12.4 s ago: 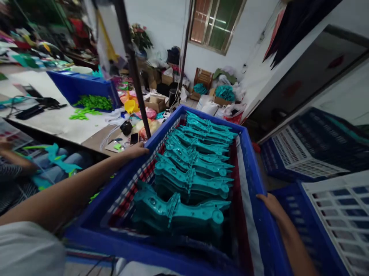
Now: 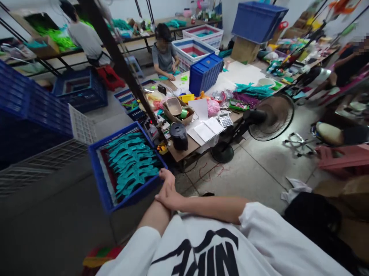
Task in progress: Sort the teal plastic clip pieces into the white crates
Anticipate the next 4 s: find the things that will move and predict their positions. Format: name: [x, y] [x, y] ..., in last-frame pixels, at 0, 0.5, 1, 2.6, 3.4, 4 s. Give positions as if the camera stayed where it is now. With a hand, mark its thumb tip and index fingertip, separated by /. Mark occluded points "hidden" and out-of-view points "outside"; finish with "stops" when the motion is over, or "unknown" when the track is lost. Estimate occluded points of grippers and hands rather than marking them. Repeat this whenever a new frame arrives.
black pen: hidden hidden hidden hidden [207, 134] [231, 129]
right hand: [150, 199]/[161, 178] [195, 173]/[194, 173] [211, 146]/[208, 149] unknown

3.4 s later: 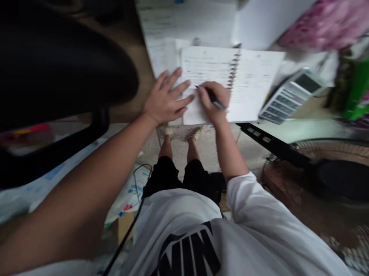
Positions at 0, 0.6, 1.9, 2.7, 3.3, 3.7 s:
black pen: [212, 98] [263, 124] [245, 127] [257, 113] [257, 108] [260, 122]
left hand: [185, 110]/[187, 99] [166, 107]/[174, 97] [162, 104]/[162, 85] [164, 104]/[164, 87] [165, 104]/[165, 88] [162, 104]/[166, 85]
right hand: [193, 89]/[189, 88] [275, 114]/[269, 114] [246, 118]/[244, 112] [259, 105]/[258, 100] [262, 100]/[263, 96] [265, 115]/[264, 112]

